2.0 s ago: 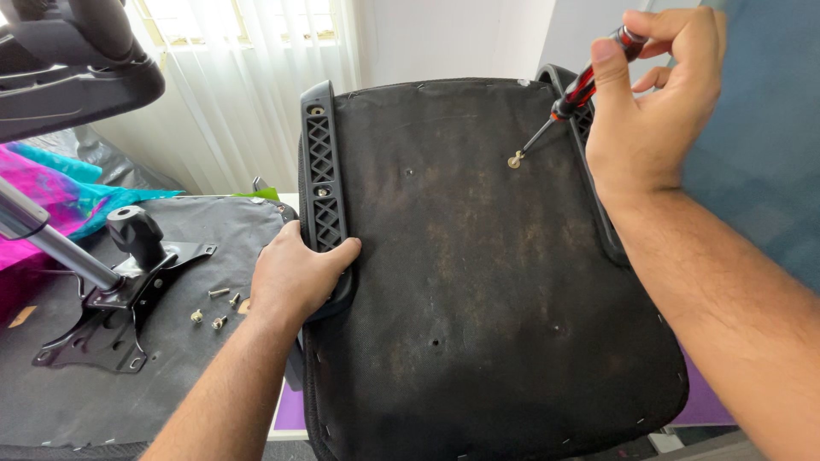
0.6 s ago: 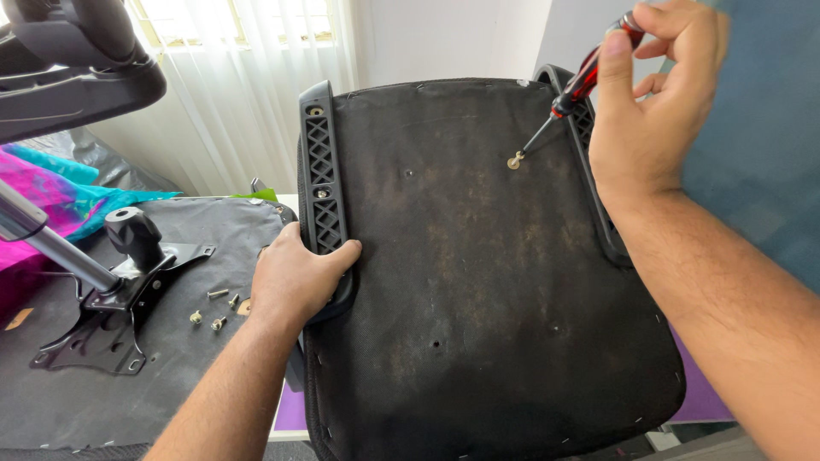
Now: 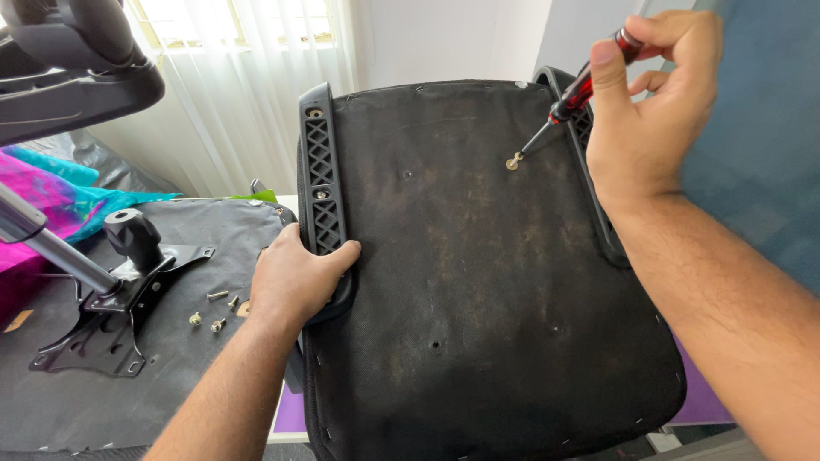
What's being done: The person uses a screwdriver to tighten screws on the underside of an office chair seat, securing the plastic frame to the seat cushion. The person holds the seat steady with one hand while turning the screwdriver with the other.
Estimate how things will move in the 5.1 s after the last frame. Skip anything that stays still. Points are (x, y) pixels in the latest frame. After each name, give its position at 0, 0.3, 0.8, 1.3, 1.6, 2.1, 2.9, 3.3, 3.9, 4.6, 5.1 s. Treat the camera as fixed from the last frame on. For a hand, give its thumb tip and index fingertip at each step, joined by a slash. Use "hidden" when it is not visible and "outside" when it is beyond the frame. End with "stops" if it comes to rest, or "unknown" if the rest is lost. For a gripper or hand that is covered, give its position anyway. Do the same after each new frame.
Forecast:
red and black screwdriver: (574, 96) (574, 90) (579, 93) (579, 89) (575, 97) (576, 98) (581, 94) (581, 97) (566, 109) (541, 145) (533, 160)
black chair seat with armrests: (483, 259) (483, 258) (483, 258) (483, 258) (482, 258) (485, 257) (482, 258) (482, 260) (476, 243) (458, 212) (473, 212)
left hand: (353, 247)/(310, 243) (353, 247)/(311, 243) (353, 248)/(311, 243) (354, 248)/(312, 243) (354, 248)/(311, 244) (355, 248)/(312, 243) (352, 248)/(313, 244) (352, 248)/(312, 243) (347, 223)/(321, 230) (341, 195)/(312, 219) (355, 188)/(296, 179)
right hand: (599, 46)/(627, 35) (613, 49)/(626, 29) (629, 52)/(627, 22) (622, 56)/(624, 26) (591, 48)/(627, 28) (593, 64)/(638, 39) (631, 49)/(634, 29) (602, 63)/(648, 31) (591, 88)/(618, 70) (555, 157)/(586, 153) (532, 192)/(548, 169)

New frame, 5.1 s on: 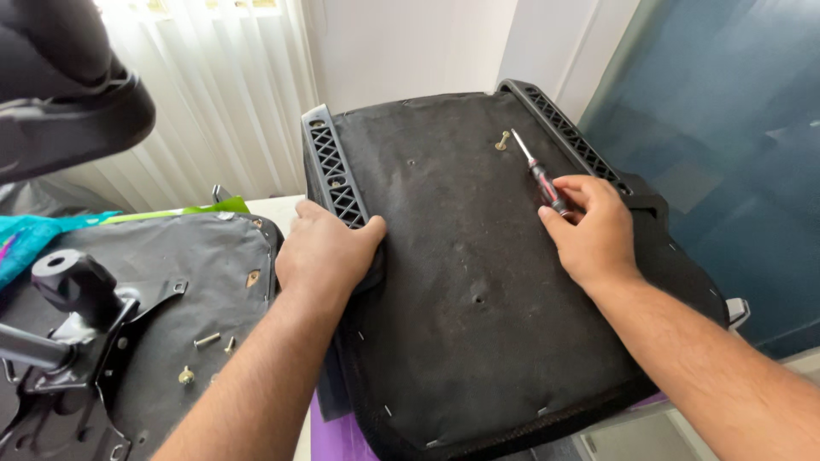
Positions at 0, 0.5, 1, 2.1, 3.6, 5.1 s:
red and black screwdriver: (542, 178) (529, 210) (536, 211) (543, 215) (537, 212) (515, 207)
brass bolt with washer: (502, 141) (502, 141) (499, 171) (499, 167) (446, 219) (502, 246)
black chair seat with armrests: (502, 237) (507, 258) stops
left hand: (377, 223)/(309, 219) (479, 199)/(464, 177) (505, 176)/(498, 174) (506, 172)/(499, 170) (451, 232)/(438, 225) (498, 231)/(496, 232)
right hand: (545, 209)/(557, 186) (531, 248)/(544, 219) (541, 252)/(551, 228) (553, 246)/(556, 227) (546, 247)/(554, 224) (529, 253)/(533, 250)

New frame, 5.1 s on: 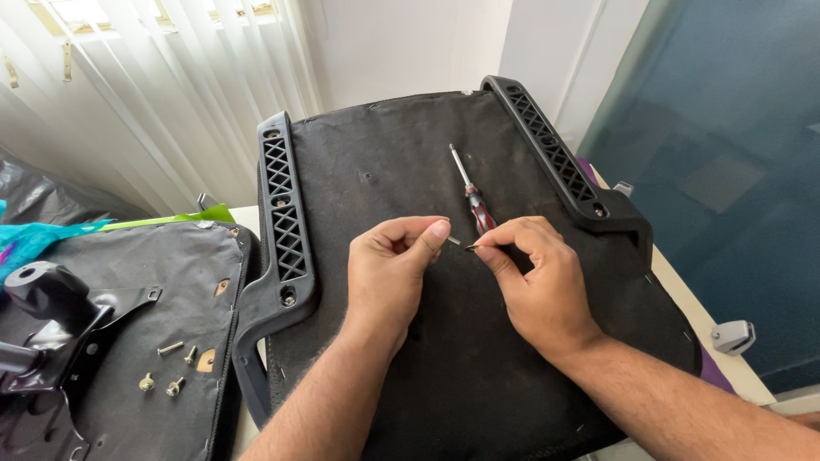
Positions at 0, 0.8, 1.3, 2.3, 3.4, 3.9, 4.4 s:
brass bolt with washer: (452, 239) (463, 247) (475, 255) (308, 212) (136, 411) (140, 393) (153, 403)
left hand: (445, 224)/(446, 224) (458, 225)/(457, 252) (462, 230)/(469, 265) (293, 215)/(302, 215) (131, 421)/(126, 410) (138, 410)/(130, 413) (127, 394)/(124, 372)
right hand: (475, 249)/(481, 245) (474, 249)/(477, 245) (473, 244)/(480, 251) (462, 263)/(462, 231) (462, 265)/(461, 236) stops

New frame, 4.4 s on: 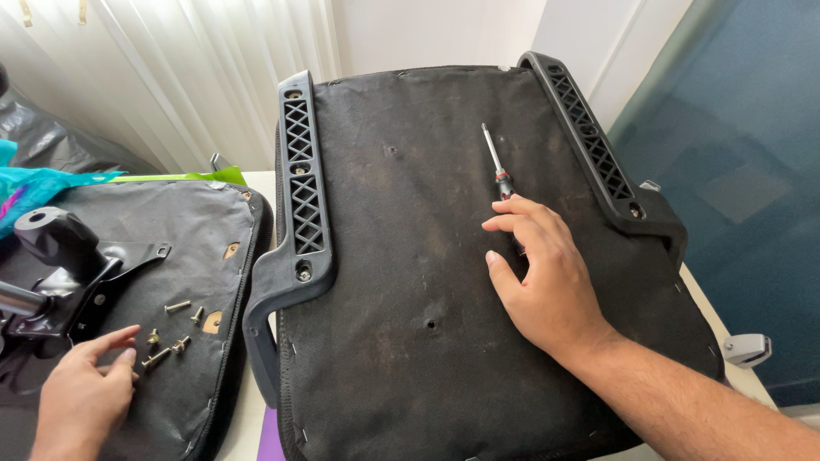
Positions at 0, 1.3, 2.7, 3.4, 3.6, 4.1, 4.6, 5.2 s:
red and black screwdriver: (505, 183) (505, 183) (530, 184) (546, 199) (543, 202) (528, 203) (425, 180) (363, 207)
left hand: (135, 351)/(133, 329) (172, 349)/(144, 326) (498, 302)/(491, 240) (457, 270)/(454, 223) (369, 280)/(346, 228) (338, 282)/(256, 258) (342, 291)/(261, 268) (338, 284)/(261, 259)
right hand: (492, 256)/(490, 226) (496, 254)/(494, 225) (577, 211)/(572, 200) (582, 227)/(591, 202) (571, 233)/(584, 205) (557, 227)/(560, 202) (480, 147)/(466, 148) (364, 176)/(371, 165)

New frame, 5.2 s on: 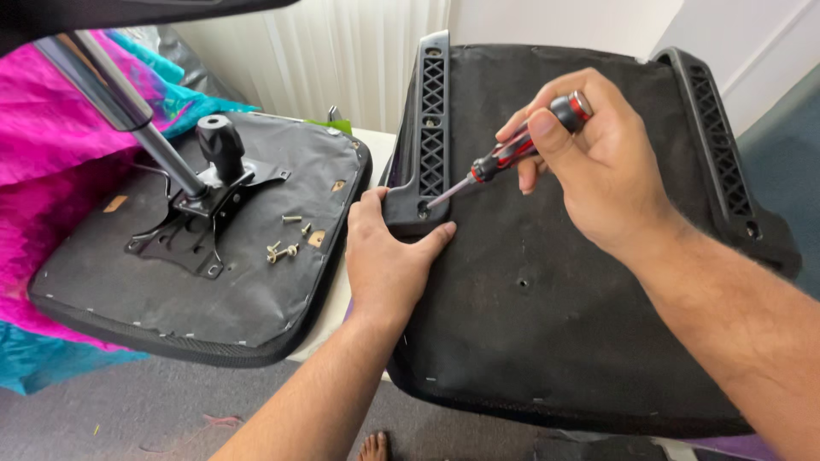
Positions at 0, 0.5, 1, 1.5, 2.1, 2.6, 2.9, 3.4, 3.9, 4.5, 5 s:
red and black screwdriver: (506, 154) (493, 149) (483, 155) (480, 149) (455, 137) (452, 136) (445, 140) (433, 138) (459, 139) (501, 67) (487, 58)
right hand: (536, 118)/(533, 114) (512, 117)/(515, 105) (496, 120)/(499, 113) (491, 111)/(498, 102) (448, 104)/(468, 54) (463, 90)/(467, 61) (471, 102)/(453, 70) (439, 90)/(438, 72) (462, 112)/(474, 59) (510, 38)/outside (494, 31)/outside

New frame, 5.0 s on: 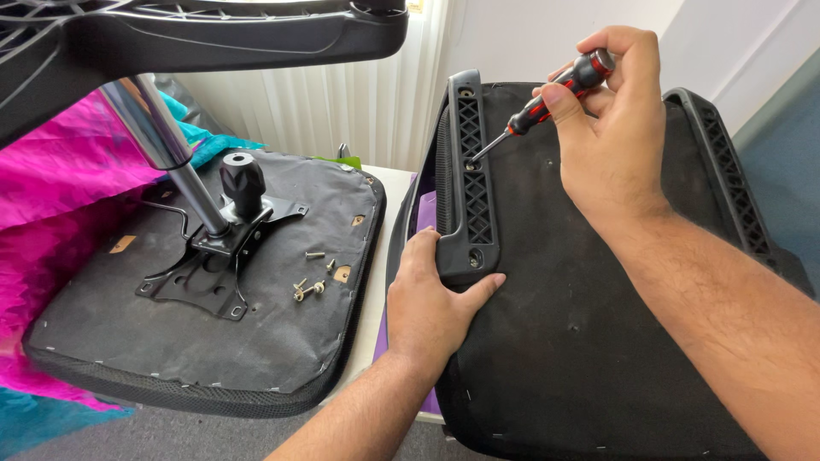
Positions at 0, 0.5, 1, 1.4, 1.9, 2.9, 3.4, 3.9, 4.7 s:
red and black screwdriver: (537, 110) (517, 101) (520, 99) (518, 99) (487, 91) (494, 95) (493, 94) (503, 94) (516, 89)
right hand: (549, 86)/(586, 49) (518, 53)/(536, 20) (538, 59)/(538, 32) (541, 60)/(526, 40) (485, 44)/(499, 9) (510, 56)/(503, 27) (499, 57)/(506, 31) (507, 34)/(528, 6) (533, 31)/(545, 16)

